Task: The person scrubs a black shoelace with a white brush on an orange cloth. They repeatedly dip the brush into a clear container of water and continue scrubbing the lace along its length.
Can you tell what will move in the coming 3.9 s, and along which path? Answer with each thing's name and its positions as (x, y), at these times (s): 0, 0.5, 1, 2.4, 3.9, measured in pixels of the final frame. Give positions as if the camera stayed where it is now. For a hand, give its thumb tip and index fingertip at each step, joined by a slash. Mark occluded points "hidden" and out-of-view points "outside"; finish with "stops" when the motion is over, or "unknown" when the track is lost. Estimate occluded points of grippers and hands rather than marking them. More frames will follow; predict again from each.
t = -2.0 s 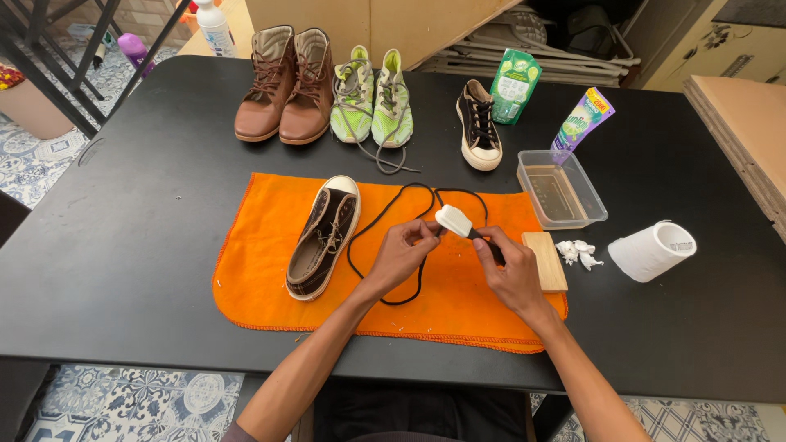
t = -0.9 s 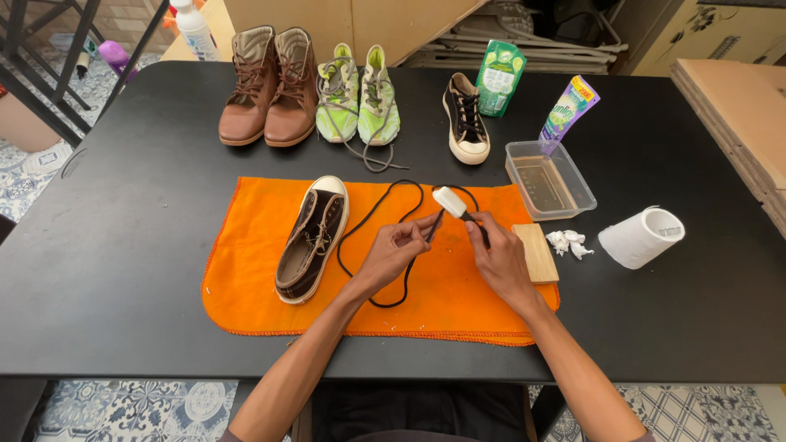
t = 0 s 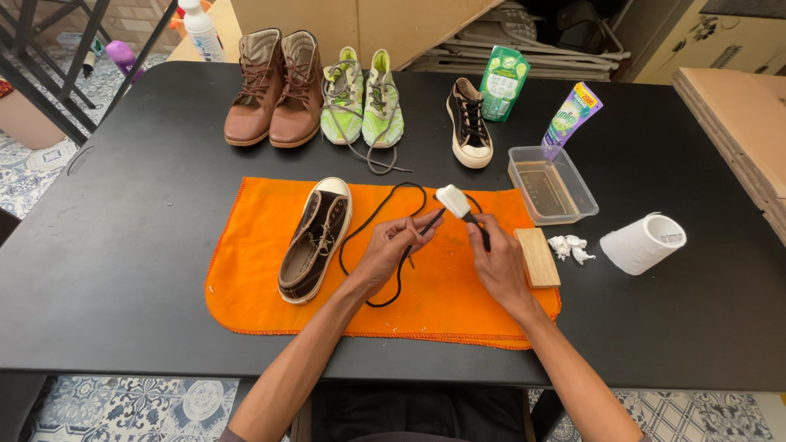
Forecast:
white brush with black handle: (463, 211) (465, 211) (464, 213) (458, 213) (488, 203)
left hand: (426, 235)/(428, 245) (418, 228)/(413, 240) (411, 226)/(404, 234) (412, 226)/(405, 233) (449, 254)/(446, 262)
right hand: (471, 227)/(469, 224) (473, 225)/(468, 226) (473, 227)/(468, 229) (466, 224)/(457, 226) (480, 216)/(478, 212)

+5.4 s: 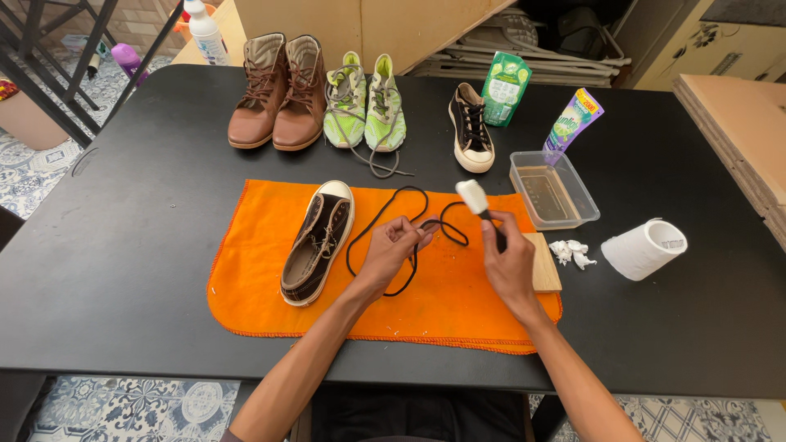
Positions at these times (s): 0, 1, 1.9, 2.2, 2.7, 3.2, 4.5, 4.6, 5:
white brush with black handle: (481, 209) (473, 193) (440, 238) (451, 223) (455, 221) (454, 225) (462, 214) (449, 224) (457, 218)
left hand: (424, 232)/(418, 242) (430, 237)/(420, 246) (424, 245)/(416, 251) (433, 245)/(425, 252) (429, 242)/(422, 254) (421, 241)/(416, 251) stops
right hand: (487, 226)/(485, 220) (470, 213)/(469, 205) (443, 249)/(445, 246) (458, 231)/(461, 235) (462, 228)/(465, 237) (457, 233)/(461, 240) (471, 224)/(465, 235) (458, 230)/(453, 240) (465, 223)/(457, 237)

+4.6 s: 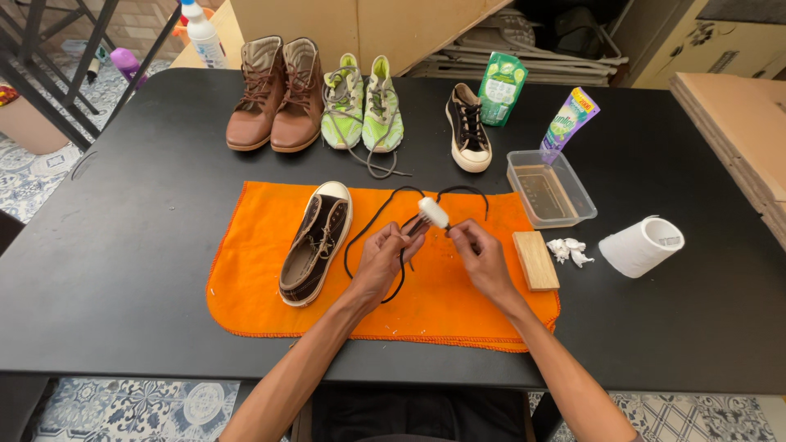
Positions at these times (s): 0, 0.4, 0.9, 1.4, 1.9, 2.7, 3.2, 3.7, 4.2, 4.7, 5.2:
white brush with black handle: (443, 223) (451, 218) (454, 218) (458, 214) (452, 217) (454, 218) (440, 224) (448, 220) (466, 211) (443, 223) (457, 216)
left hand: (412, 235)/(403, 246) (413, 240)/(400, 250) (413, 244)/(398, 250) (420, 243)/(412, 251) (438, 262)/(438, 262) (416, 240)/(412, 247) stops
right hand: (452, 229)/(448, 239) (459, 222)/(451, 236) (460, 223)/(459, 238) (448, 233)/(452, 236) (442, 237)/(442, 241) (464, 225)/(456, 235) (445, 235)/(450, 237) (454, 229)/(457, 233) (475, 223)/(472, 232) (451, 236)/(451, 240) (465, 229)/(464, 234)

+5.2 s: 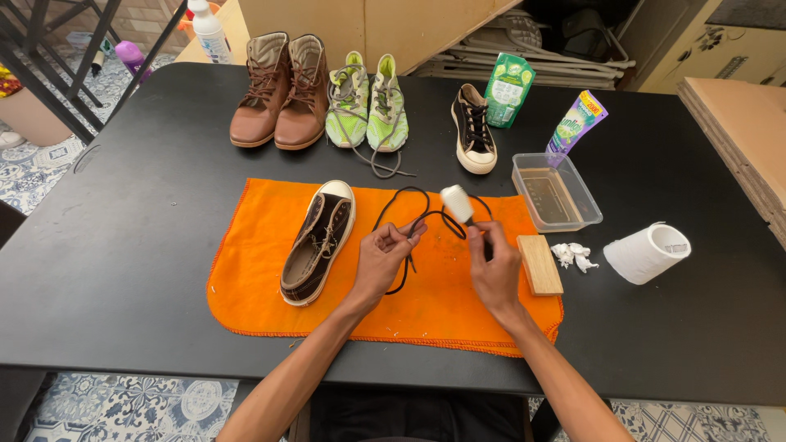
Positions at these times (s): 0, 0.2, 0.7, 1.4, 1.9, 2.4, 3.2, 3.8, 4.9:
white brush with black handle: (465, 216) (435, 234) (438, 229) (468, 214) (458, 218) (457, 216) (466, 212) (457, 217) (526, 121)
black shoelace: (409, 233) (411, 236) (411, 236) (411, 234) (411, 234) (409, 233) (409, 235) (422, 241) (437, 252)
left hand: (420, 237)/(414, 246) (420, 239)/(413, 245) (420, 241)/(415, 245) (420, 240)/(410, 250) (414, 242)/(404, 250) (410, 240)/(399, 248) (412, 241)/(400, 248) (430, 253)/(420, 256) (390, 299)/(386, 315)
right hand: (474, 230)/(472, 234) (444, 243)/(448, 245) (445, 242)/(446, 245) (475, 226)/(473, 234) (466, 229)/(462, 238) (468, 228)/(461, 240) (472, 228)/(465, 237) (455, 231)/(448, 236) (513, 140)/(507, 149)

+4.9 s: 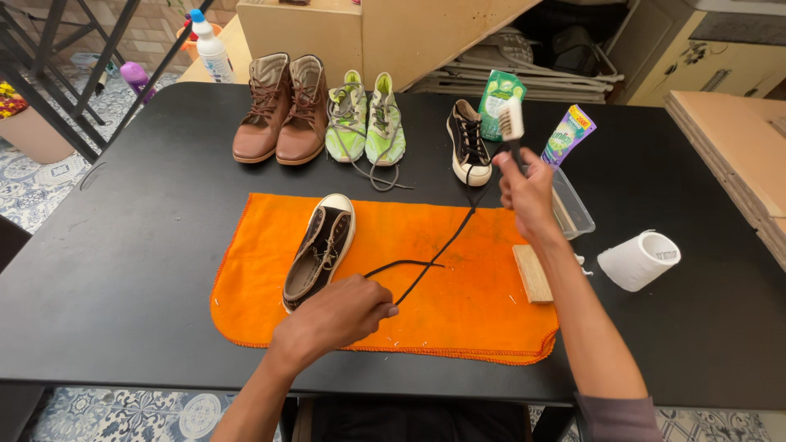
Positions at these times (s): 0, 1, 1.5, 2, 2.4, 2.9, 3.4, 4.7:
white brush with black handle: (515, 135) (473, 177) (465, 179) (474, 213) (440, 233) (451, 226) (434, 236) (463, 223)
black shoelace: (434, 260) (428, 275) (425, 268) (407, 261) (413, 265) (411, 264) (409, 264) (400, 260)
left hand: (388, 306)/(384, 322) (457, 255)/(455, 247) (440, 255)/(443, 257) (418, 238)/(420, 248) (422, 241)/(425, 246) (425, 242)/(427, 248) (419, 239)/(419, 247) (415, 231)/(405, 246)
right hand: (503, 153)/(498, 161) (458, 193)/(452, 200) (459, 199)/(457, 206) (481, 226)/(475, 235) (447, 248)/(447, 252) (454, 241)/(456, 243) (438, 250)/(440, 254) (469, 239)/(467, 246)

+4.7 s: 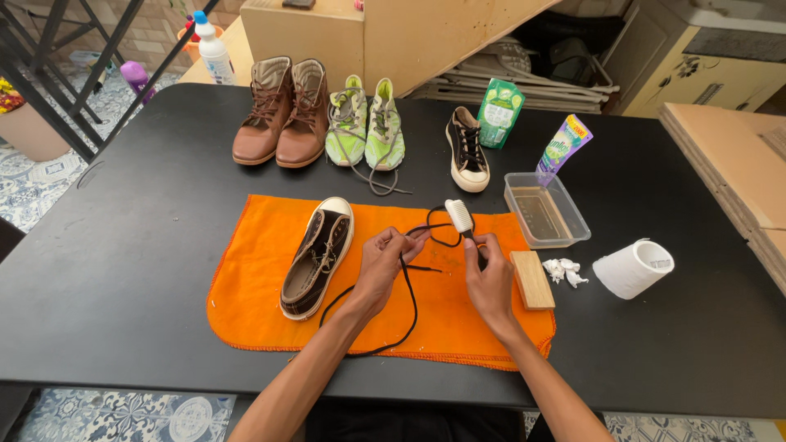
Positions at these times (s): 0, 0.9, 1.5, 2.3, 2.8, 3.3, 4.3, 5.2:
white brush with black handle: (465, 228) (455, 230) (450, 232) (452, 230) (447, 233) (447, 234) (461, 231) (469, 226)
left hand: (419, 235)/(409, 250) (422, 234)/(414, 245) (419, 232)/(421, 239) (416, 231)/(416, 242) (418, 232)/(416, 243) (422, 237)/(418, 246) (424, 237)/(421, 249) (431, 244)/(430, 254)
right hand: (471, 244)/(469, 251) (460, 244)/(457, 251) (455, 248)/(452, 254) (456, 246)/(454, 251) (453, 245)/(446, 254) (453, 247)/(450, 254) (467, 245)/(466, 251) (474, 241)/(469, 243)

